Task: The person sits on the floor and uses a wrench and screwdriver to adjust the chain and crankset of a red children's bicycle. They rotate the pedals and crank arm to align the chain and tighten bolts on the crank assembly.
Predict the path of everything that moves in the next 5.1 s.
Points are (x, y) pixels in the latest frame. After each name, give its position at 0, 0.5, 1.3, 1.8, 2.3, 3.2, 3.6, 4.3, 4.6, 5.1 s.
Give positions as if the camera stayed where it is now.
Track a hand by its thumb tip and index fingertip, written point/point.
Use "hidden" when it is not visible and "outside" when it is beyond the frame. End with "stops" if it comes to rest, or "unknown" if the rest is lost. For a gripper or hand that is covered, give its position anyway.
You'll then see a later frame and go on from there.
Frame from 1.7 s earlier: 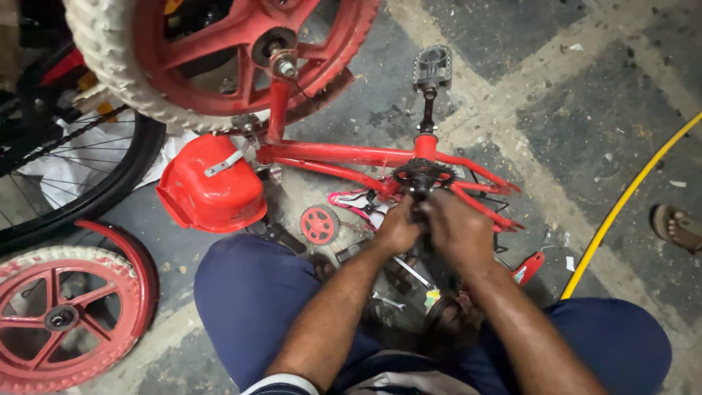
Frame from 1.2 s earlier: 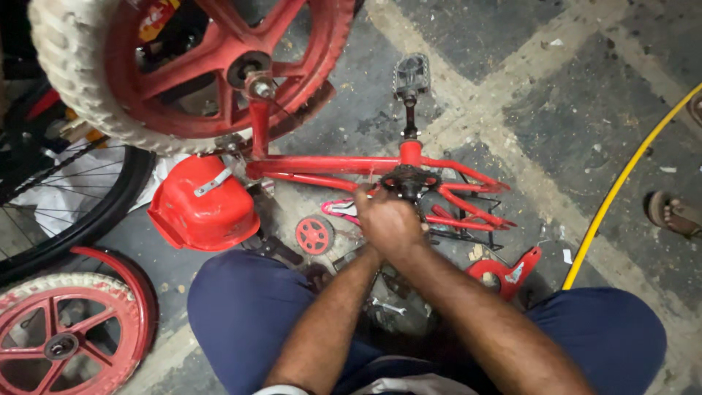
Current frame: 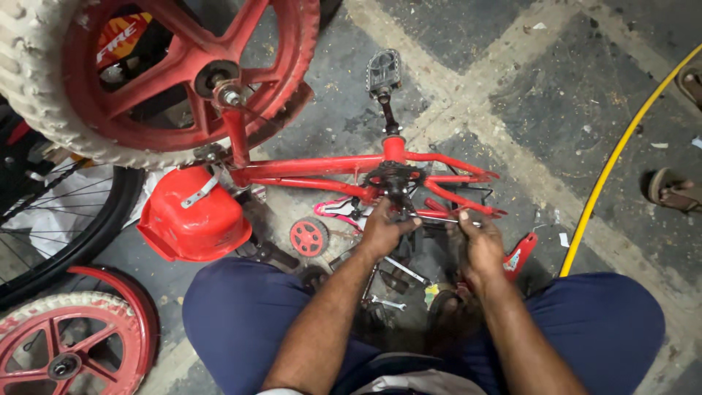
silver wrench: (444, 219) (428, 221) (437, 231) (416, 205) (414, 212) (437, 220) (399, 211) (414, 213) (412, 225) (433, 213)
left hand: (421, 220)/(409, 197) (418, 223)/(407, 203) (418, 221)/(405, 193) (419, 221)/(406, 192) (420, 218)/(408, 190) (413, 232)/(398, 199) (406, 224)/(392, 195) (406, 226)/(396, 201) (410, 228)/(401, 202) (410, 225)/(408, 202)
right hand: (462, 205)/(458, 204) (434, 208)/(431, 204) (448, 242)/(452, 232) (427, 211)/(431, 210) (428, 210)/(427, 211) (456, 225)/(448, 212) (416, 214)/(417, 210) (426, 218)/(425, 209) (393, 228)/(390, 220) (463, 219)/(448, 204)

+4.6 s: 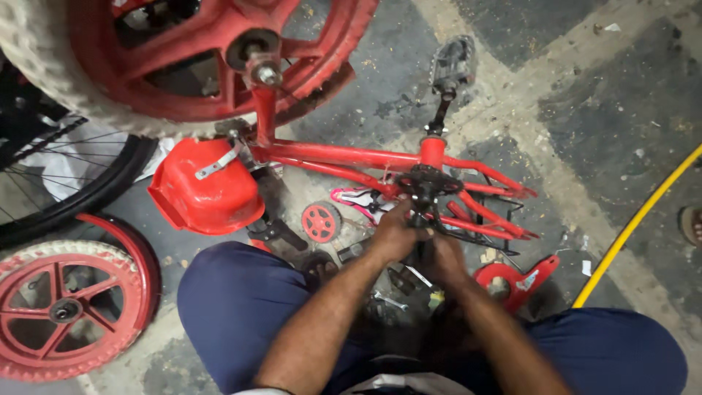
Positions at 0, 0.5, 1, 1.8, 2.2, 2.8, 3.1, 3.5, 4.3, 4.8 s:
silver wrench: (432, 232) (458, 225) (456, 227) (452, 232) (422, 213) (435, 220) (432, 228) (445, 231) (425, 217) (434, 229)
left hand: (429, 234)/(424, 204) (430, 232)/(432, 206) (437, 225)/(432, 198) (433, 230)/(429, 202) (428, 215)/(425, 187) (431, 229)/(424, 200) (431, 230)/(426, 200) (436, 232)/(431, 201) (425, 221)/(421, 197) (429, 233)/(422, 200)
right hand: (411, 231)/(410, 222) (490, 237)/(476, 218) (415, 229)/(419, 224) (460, 241)/(464, 232) (433, 226)/(435, 218) (462, 234)/(449, 213) (428, 231)/(425, 221) (446, 238)/(444, 226) (437, 226)/(443, 222) (424, 226)/(420, 219)

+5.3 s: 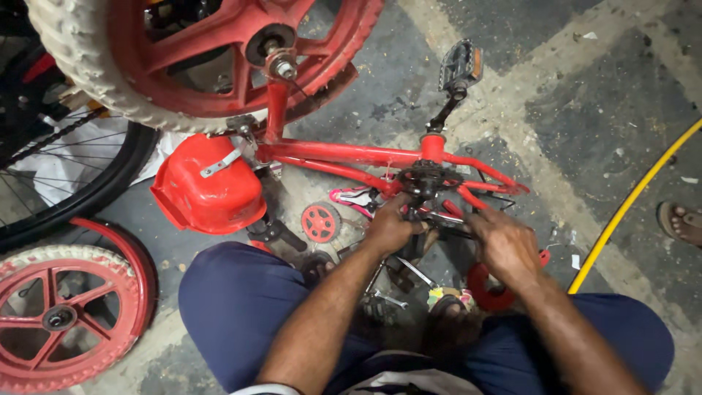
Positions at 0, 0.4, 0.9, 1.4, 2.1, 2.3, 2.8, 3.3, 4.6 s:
silver wrench: (448, 218) (414, 209) (427, 215) (427, 224) (425, 223) (425, 222) (424, 220) (443, 228) (430, 239)
left hand: (424, 228)/(418, 198) (423, 217)/(419, 192) (424, 224)/(420, 199) (424, 224)/(417, 197) (435, 215)/(432, 195) (426, 211)/(422, 197) (428, 227)/(420, 196) (427, 226)/(418, 196) (412, 274)/(402, 193)
right hand: (472, 234)/(464, 214) (427, 225)/(434, 221) (443, 228)/(437, 214) (417, 232)/(415, 221) (395, 216)/(398, 213) (406, 213)/(409, 212) (413, 211)/(401, 197) (447, 239)/(449, 222) (413, 256)/(413, 231)

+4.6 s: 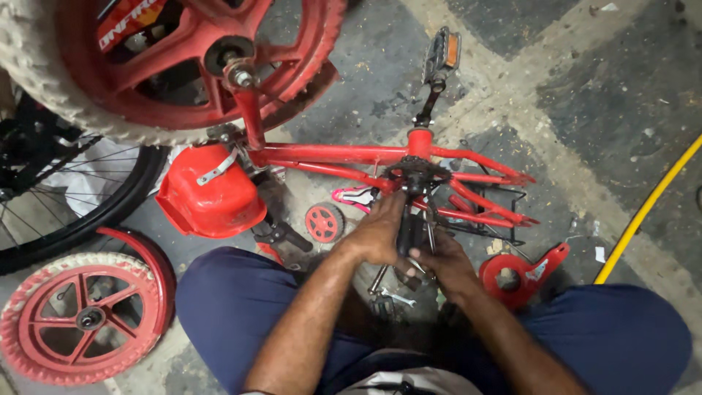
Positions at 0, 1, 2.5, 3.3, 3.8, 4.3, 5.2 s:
silver wrench: (431, 236) (430, 224) hidden (419, 207) hidden hidden (451, 220)
black bicycle pedal: (410, 234) (400, 223) (402, 226) (403, 226) (402, 228) (410, 228) (369, 220)
black crankset with chainring: (417, 176) (422, 166) (433, 161) (431, 168) (429, 169) (426, 170) (421, 172)
left hand: (413, 272)/(401, 190) (361, 211)/(401, 192) (355, 213)/(393, 193) (349, 217)/(389, 194) (350, 216)/(388, 200) (356, 212)/(394, 191) (319, 213)/(356, 182)
right hand: (414, 254)/(415, 228) (411, 243)/(409, 228) (412, 207)/(422, 205) (437, 216)/(426, 199) (383, 199)/(374, 203) (409, 226)/(395, 212) (457, 240)/(458, 224)

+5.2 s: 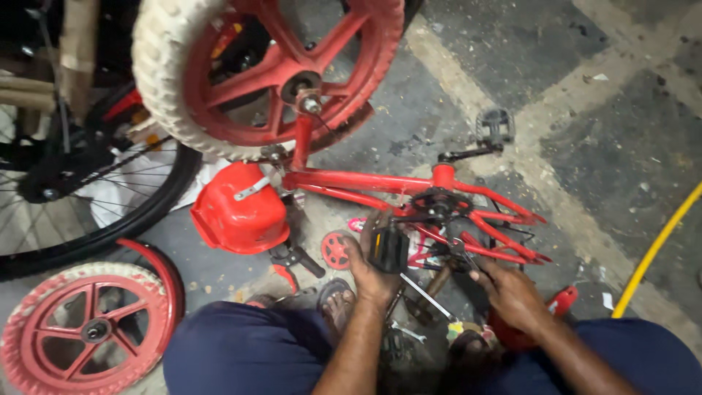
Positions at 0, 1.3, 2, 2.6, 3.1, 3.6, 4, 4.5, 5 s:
silver wrench: (465, 256) (413, 221) (414, 231) (408, 235) (416, 244) (426, 201) (415, 200) (401, 199) (411, 205)
black bicycle pedal: (388, 249) (389, 246) (390, 249) (387, 245) (389, 236) (395, 234) (394, 235) (396, 233) (391, 236)
left hand: (342, 238)/(377, 212) (376, 241)/(372, 210) (375, 246)/(375, 214) (371, 239)/(373, 209) (384, 236)/(376, 193) (390, 231)/(382, 185) (383, 227)/(379, 186) (379, 225)/(382, 182) (370, 224)/(383, 189)
right hand: (471, 275)/(472, 260) (443, 235)/(432, 227) (436, 246)/(426, 230) (409, 250)/(402, 229) (424, 259)/(421, 243) (466, 217)/(451, 200) (412, 209)/(423, 207) (415, 200)/(424, 196) (438, 216)/(433, 207)

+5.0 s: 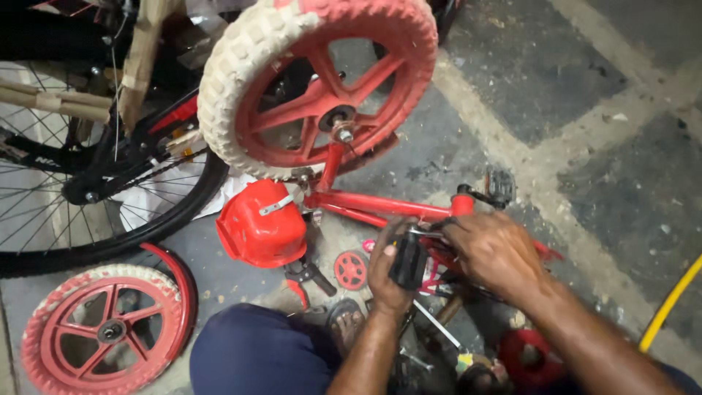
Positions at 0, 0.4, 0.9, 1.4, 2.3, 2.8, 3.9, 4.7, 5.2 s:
silver wrench: (430, 234) (431, 235) (434, 241) (420, 240) (451, 223) hidden hidden hidden (411, 222)
left hand: (388, 249)/(402, 216) (388, 253)/(393, 211) (388, 252)/(394, 223) (388, 252)/(394, 224) (368, 245)/(403, 207) (371, 248)/(398, 210) (361, 236)/(415, 211) (351, 243)/(407, 210) (347, 240)/(405, 206)
right hand: (456, 246)/(451, 237) (460, 245)/(453, 236) (454, 252)/(453, 244) (426, 261)/(424, 248) (489, 230)/(486, 224) (424, 218)/(437, 220) (400, 225)/(412, 224) (406, 226)/(416, 223) (430, 229)/(431, 222)

